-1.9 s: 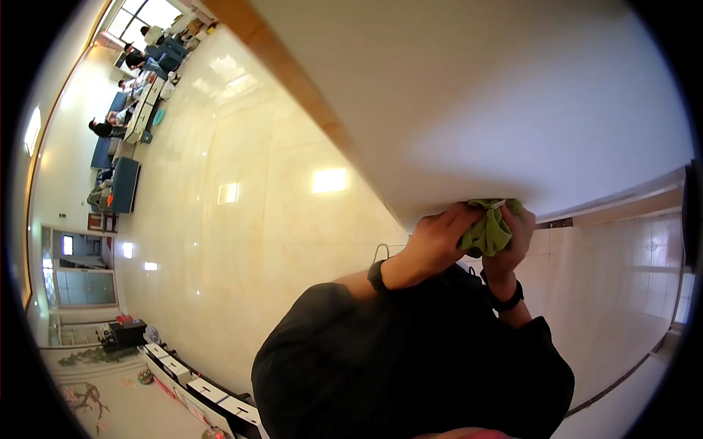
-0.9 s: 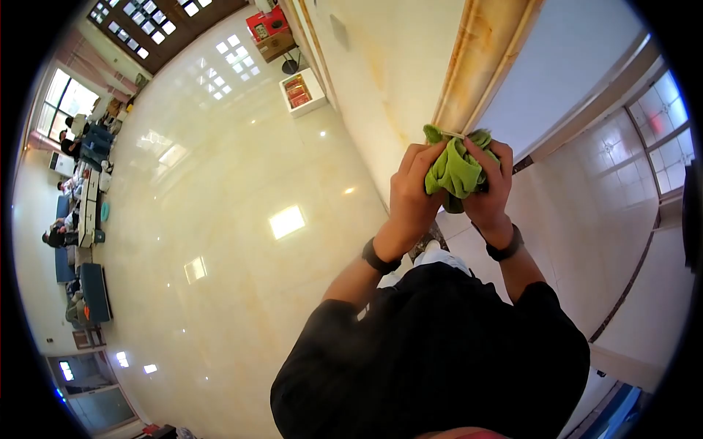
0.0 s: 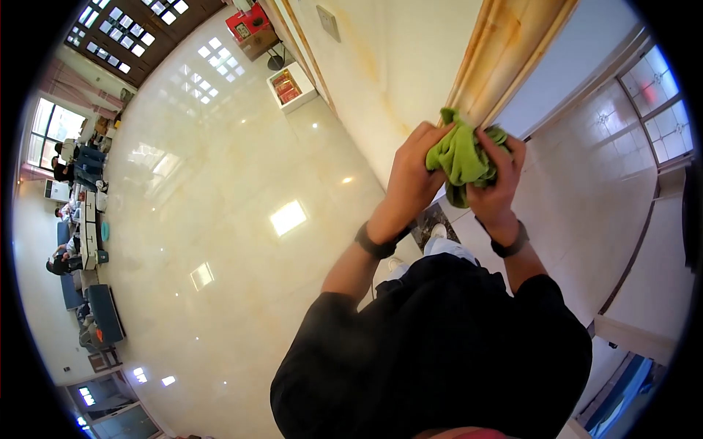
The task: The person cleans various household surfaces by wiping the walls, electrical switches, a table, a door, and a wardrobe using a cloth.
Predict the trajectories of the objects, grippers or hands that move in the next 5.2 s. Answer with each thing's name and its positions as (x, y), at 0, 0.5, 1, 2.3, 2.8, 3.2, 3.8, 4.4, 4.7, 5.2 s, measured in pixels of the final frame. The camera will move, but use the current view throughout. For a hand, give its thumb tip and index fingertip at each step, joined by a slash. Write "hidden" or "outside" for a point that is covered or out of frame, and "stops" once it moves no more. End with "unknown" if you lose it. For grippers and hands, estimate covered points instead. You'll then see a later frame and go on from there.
green cleaning cloth: (462, 157) (454, 164) (442, 164) (322, 25) (319, 33) outside outside (340, 66) (314, 36) (295, 6)
left hand: (445, 160)/(454, 126) (441, 169)/(445, 137) (418, 148)/(433, 123) (320, 29)/(318, 15) (318, 41)/(320, 28) outside (322, 3)/outside (336, 71)/(344, 58) (315, 42)/(319, 32) (299, 8)/(299, 0)
right hand: (471, 166)/(476, 131) (447, 172)/(471, 153) (449, 167)/(473, 161) (325, 31)/(326, 15) (317, 37)/(315, 19) outside (345, 6)/outside (342, 67)/(346, 55) (310, 42)/(312, 23) (295, 12)/outside

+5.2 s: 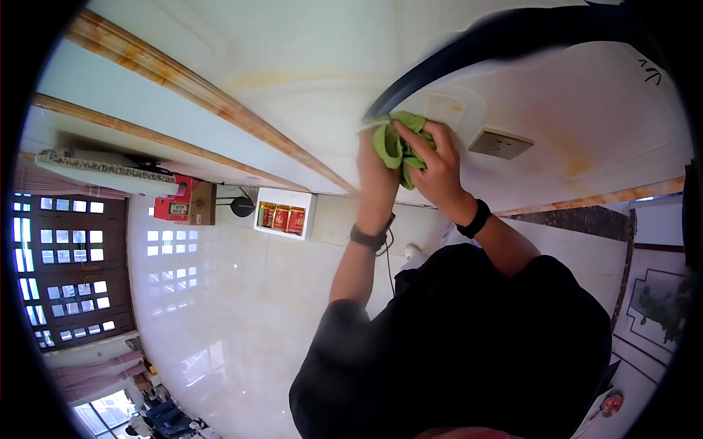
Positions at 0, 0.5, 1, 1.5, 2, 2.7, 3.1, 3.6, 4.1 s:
green cleaning cloth: (400, 143) (491, 131) (370, 79) (349, 146) (448, 172) (629, 205) (603, 210) (634, 266) (653, 322)
left hand: (397, 141)/(381, 126) (466, 137)/(472, 101) (363, 86)/(343, 58) (357, 146)/(346, 140) (443, 169)/(438, 162) (619, 204)/(629, 189) (600, 211)/(604, 201) (629, 276)/(633, 258) (651, 323)/(654, 319)
right hand: (410, 153)/(398, 124) (500, 148)/(507, 106) (392, 89)/(364, 46) (365, 165)/(344, 138) (454, 180)/(448, 161) (623, 207)/(642, 202) (603, 216)/(606, 208) (631, 273)/(639, 264) (647, 325)/(656, 330)

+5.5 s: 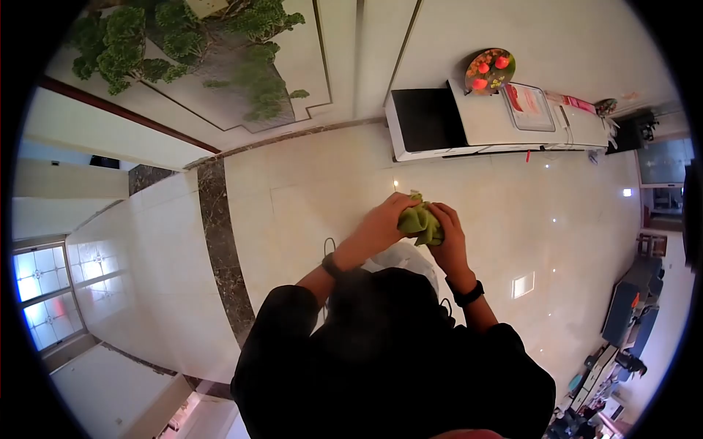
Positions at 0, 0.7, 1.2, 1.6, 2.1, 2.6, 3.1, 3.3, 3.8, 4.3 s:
green cleaning cloth: (420, 222) (534, 15) (548, 26) (541, 7) (517, 44) (478, 128) (496, 120) (488, 129) (416, 139) (433, 113)
left hand: (412, 230)/(416, 201) (527, 21)/(534, 4) (546, 25)/(549, 18) (537, 7)/outside (513, 48)/(512, 38) (476, 133)/(473, 126) (489, 119)/(488, 116) (483, 129)/(481, 124) (413, 141)/(409, 135) (426, 114)/(424, 108)
right hand: (423, 235)/(430, 206) (537, 27)/(537, 9) (549, 35)/(549, 25) (543, 16)/(544, 4) (519, 49)/(518, 37) (485, 133)/(479, 122) (500, 127)/(497, 118) (493, 135)/(489, 126) (423, 144)/(419, 133) (434, 119)/(435, 110)

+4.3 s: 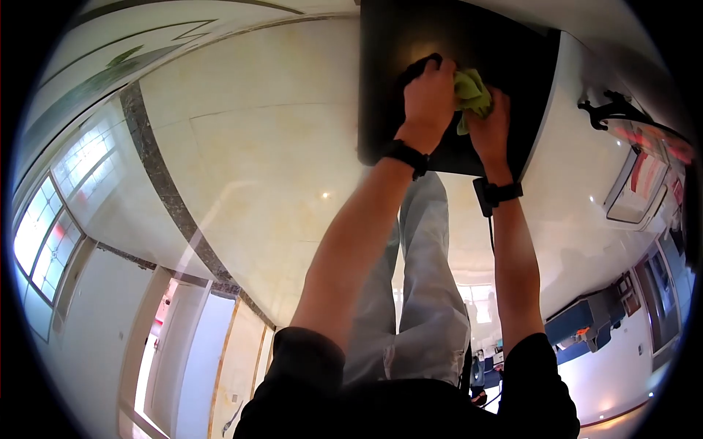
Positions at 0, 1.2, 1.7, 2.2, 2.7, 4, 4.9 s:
green cleaning cloth: (470, 93) (464, 100) (363, 77) (454, 100) (394, 152) hidden hidden
left hand: (450, 88)/(451, 72) (453, 107)/(445, 83) (359, 81)/(344, 65) (441, 103)/(435, 83) (387, 151)/(379, 142) unknown
right hand: (468, 107)/(481, 85) (469, 121)/(480, 102) (392, 93)/(395, 74) (464, 125)/(476, 92) (413, 168)/(419, 147) unknown

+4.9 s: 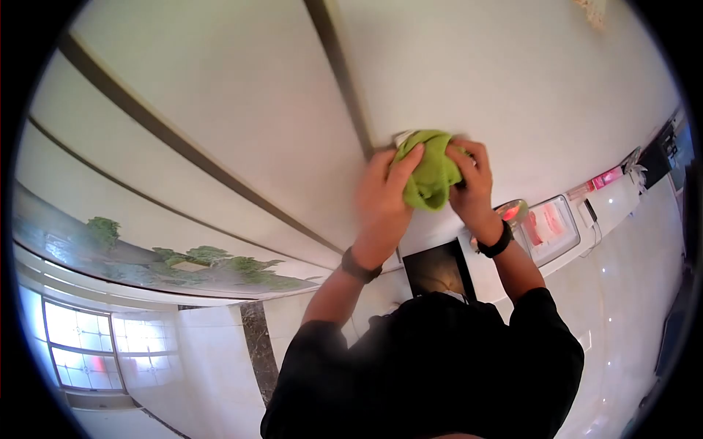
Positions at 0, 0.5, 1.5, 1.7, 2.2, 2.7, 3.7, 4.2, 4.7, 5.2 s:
green cleaning cloth: (428, 167) (461, 199) (480, 193) (461, 199) (475, 173) (363, 231) (306, 253) (285, 220) (324, 224) (251, 263)
left hand: (412, 176)/(419, 147) (447, 207)/(454, 186) (467, 197)/(473, 180) (450, 207)/(452, 189) (464, 179)/(466, 159) (357, 238)/(348, 224) (302, 256)/(291, 240) (280, 222)/(258, 203) (318, 230)/(305, 210) (249, 267)/(235, 255)
right hand: (449, 172)/(445, 148) (472, 204)/(469, 188) (488, 195)/(487, 181) (479, 199)/(473, 183) (489, 179)/(485, 157) (382, 231)/(367, 216) (322, 253)/(312, 239) (314, 218)/(292, 195) (344, 221)/(328, 204) (268, 265)/(252, 252)

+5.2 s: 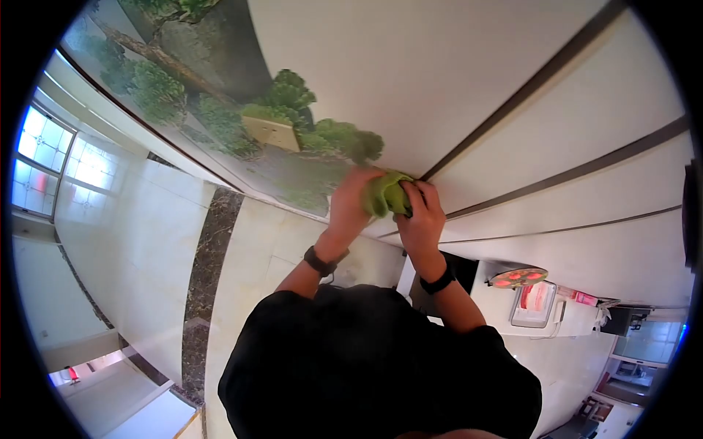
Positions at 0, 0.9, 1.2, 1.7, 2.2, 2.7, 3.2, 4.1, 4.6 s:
green cleaning cloth: (389, 194) (411, 193) (391, 197) (385, 157) (340, 179) (253, 162) (176, 113) (139, 100) (207, 135)
left hand: (379, 195)/(381, 173) (398, 190)/(405, 169) (379, 196)/(383, 179) (366, 157)/(370, 133) (324, 179)/(326, 161) (248, 165)/(244, 148) (175, 112)/(164, 92) (143, 101)/(133, 84) (201, 136)/(197, 116)
right hand: (403, 208)/(405, 183) (422, 207)/(432, 184) (402, 208)/(409, 189) (404, 175)/(410, 149) (357, 189)/(357, 170) (266, 172)/(262, 154) (192, 129)/(187, 99) (148, 117)/(141, 87) (222, 150)/(217, 124)

